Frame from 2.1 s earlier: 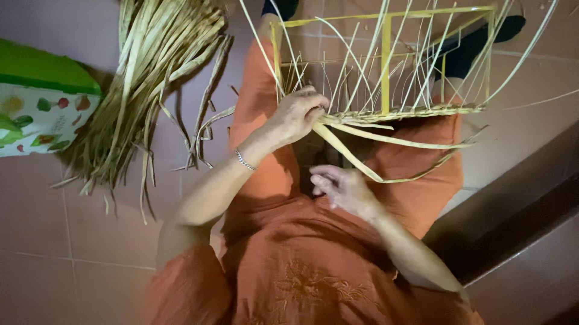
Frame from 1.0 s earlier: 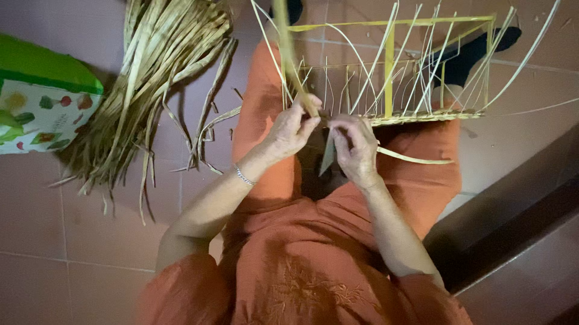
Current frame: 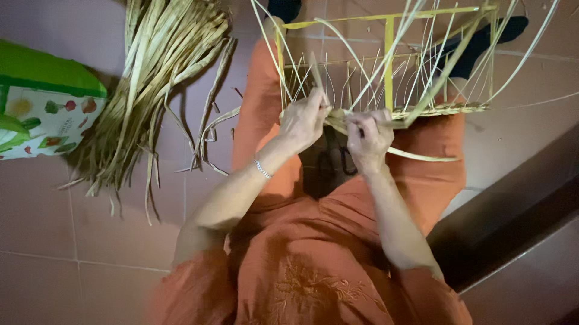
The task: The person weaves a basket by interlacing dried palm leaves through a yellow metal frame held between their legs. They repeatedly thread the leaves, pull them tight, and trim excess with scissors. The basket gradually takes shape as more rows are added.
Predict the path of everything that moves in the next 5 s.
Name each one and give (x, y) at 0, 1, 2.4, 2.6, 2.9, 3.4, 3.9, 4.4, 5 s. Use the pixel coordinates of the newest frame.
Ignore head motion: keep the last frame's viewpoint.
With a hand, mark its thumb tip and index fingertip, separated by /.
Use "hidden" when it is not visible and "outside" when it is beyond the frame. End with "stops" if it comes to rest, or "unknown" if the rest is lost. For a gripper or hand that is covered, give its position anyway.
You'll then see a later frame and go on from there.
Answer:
left hand: (326, 108)/(321, 104) (321, 97)/(318, 76) (319, 121)/(335, 105) (319, 131)/(339, 117) (335, 115)/(329, 110) (330, 107)/(320, 101) (340, 108)/(336, 101) (340, 111)/(341, 101) (341, 120)/(334, 117)
right hand: (349, 112)/(352, 117) (407, 143)/(414, 121) (340, 157)/(344, 150) (340, 150)/(344, 147) (359, 126)/(366, 109) (352, 116)/(347, 102) (351, 108)/(349, 99) (362, 101)/(373, 74) (351, 105)/(355, 100)

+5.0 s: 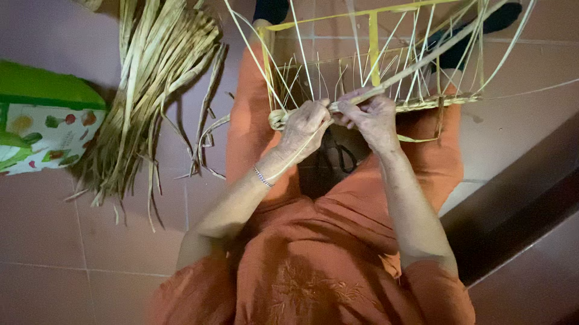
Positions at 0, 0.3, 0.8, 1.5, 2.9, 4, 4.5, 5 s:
left hand: (332, 119)/(323, 116) (328, 104)/(320, 103) (333, 103)/(322, 98) (331, 109)/(346, 85) (338, 106)/(331, 96) (348, 95)/(339, 100) (350, 101)/(339, 62) (341, 100)/(344, 95)
right hand: (340, 102)/(343, 98) (340, 104)/(341, 102) (348, 116)/(354, 118) (381, 151)/(391, 138) (359, 120)/(350, 115) (372, 115)/(372, 112) (476, 144)/(504, 134) (543, 172)/(531, 170)

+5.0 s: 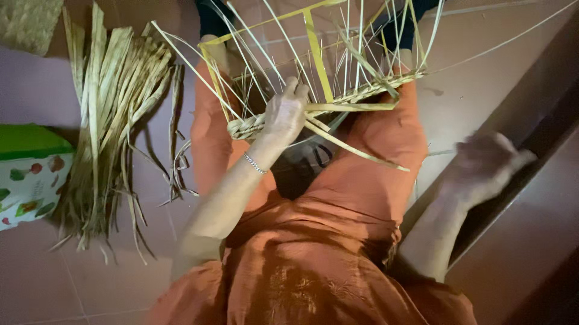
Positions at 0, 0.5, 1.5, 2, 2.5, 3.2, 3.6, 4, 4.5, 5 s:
left hand: (298, 100)/(300, 95) (317, 118)/(310, 94) (325, 95)/(309, 97) (310, 81)/(308, 93) (311, 79)/(313, 94) (304, 110)/(310, 88) (294, 126)/(315, 102) (305, 123)/(311, 106) (306, 109)/(301, 100) (314, 103)/(312, 100)
right hand: (499, 135)/(488, 135) (364, 105)/(364, 83) (380, 62)/(400, 16) (370, 56)/(380, 36) (385, 34)/(396, 4) (362, 62)/(356, 52) (337, 99)/(332, 101) (336, 128)/(336, 125) (334, 103)/(327, 86) (326, 107)/(323, 96)

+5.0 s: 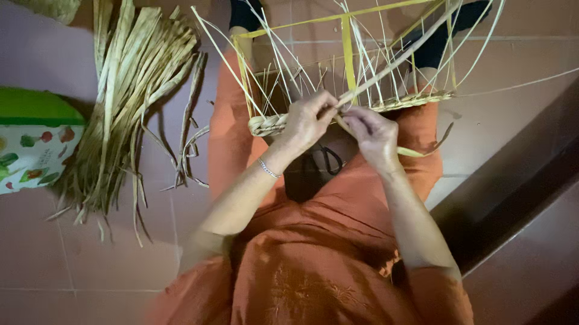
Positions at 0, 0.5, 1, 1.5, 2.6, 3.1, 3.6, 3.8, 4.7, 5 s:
long dried palm leaf strip: (188, 110) (188, 110) (188, 110) (188, 110) (177, 111) (181, 105) (237, 147) (275, 173) (347, 184) (341, 184)
left hand: (336, 109)/(335, 106) (347, 109)/(339, 103) (344, 95)/(339, 88) (242, 117)/(235, 108) (179, 80)/(180, 87) (177, 93)/(176, 93) (223, 153)/(225, 149) (262, 181)/(263, 175) (384, 171)/(379, 181) (372, 174)/(364, 170)
right hand: (349, 115)/(347, 104) (351, 97)/(355, 97) (363, 107)/(365, 106) (445, 95)/(452, 93) (434, 122)/(433, 127) (430, 127)/(428, 132) (349, 167)/(346, 154) (333, 160)/(328, 148) (400, 170)/(397, 163) (387, 164)/(383, 161)

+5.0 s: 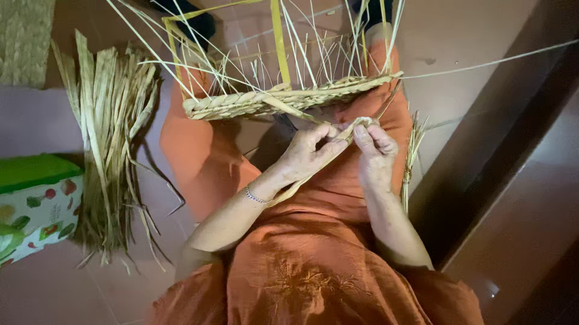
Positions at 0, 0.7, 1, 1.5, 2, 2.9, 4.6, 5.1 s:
black scissors: (288, 126) (288, 126) (288, 126) (288, 126) (292, 131) (299, 138) (381, 175) (448, 166)
long dried palm leaf strip: (321, 162) (362, 161) (380, 161) (357, 148) (243, 129) (229, 131) (272, 158) hidden
left hand: (342, 143)/(335, 142) (381, 158)/(368, 173) (366, 176)/(355, 191) (315, 162)/(309, 139) (243, 135)/(244, 130) (236, 122)/(237, 117) (287, 148)/(291, 144) unknown
right hand: (357, 130)/(351, 128) (426, 105)/(417, 103) (464, 103)/(461, 98) (396, 120)/(398, 112) (288, 151)/(293, 142) (291, 157)/(298, 136) (394, 175)/(370, 157) (445, 158)/(446, 155)

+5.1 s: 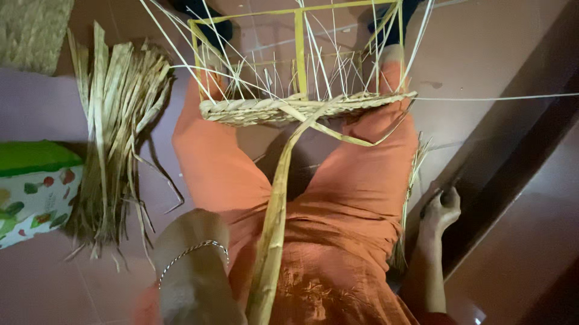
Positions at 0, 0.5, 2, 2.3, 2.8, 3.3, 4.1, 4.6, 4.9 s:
black scissors: (448, 188) (419, 171) (414, 175) stops
long dried palm leaf strip: hidden hidden (216, 144) (209, 130) (216, 125) (262, 144) (268, 150) (287, 163) (279, 165)
right hand: (446, 180)/(446, 177) (408, 175)/(427, 168) (340, 134)/(333, 110) (329, 136)/(319, 115) (325, 143)/(321, 145) (316, 143)/(313, 130) (313, 149)/(311, 141) (320, 152)/(318, 154) (313, 147)/(308, 145)

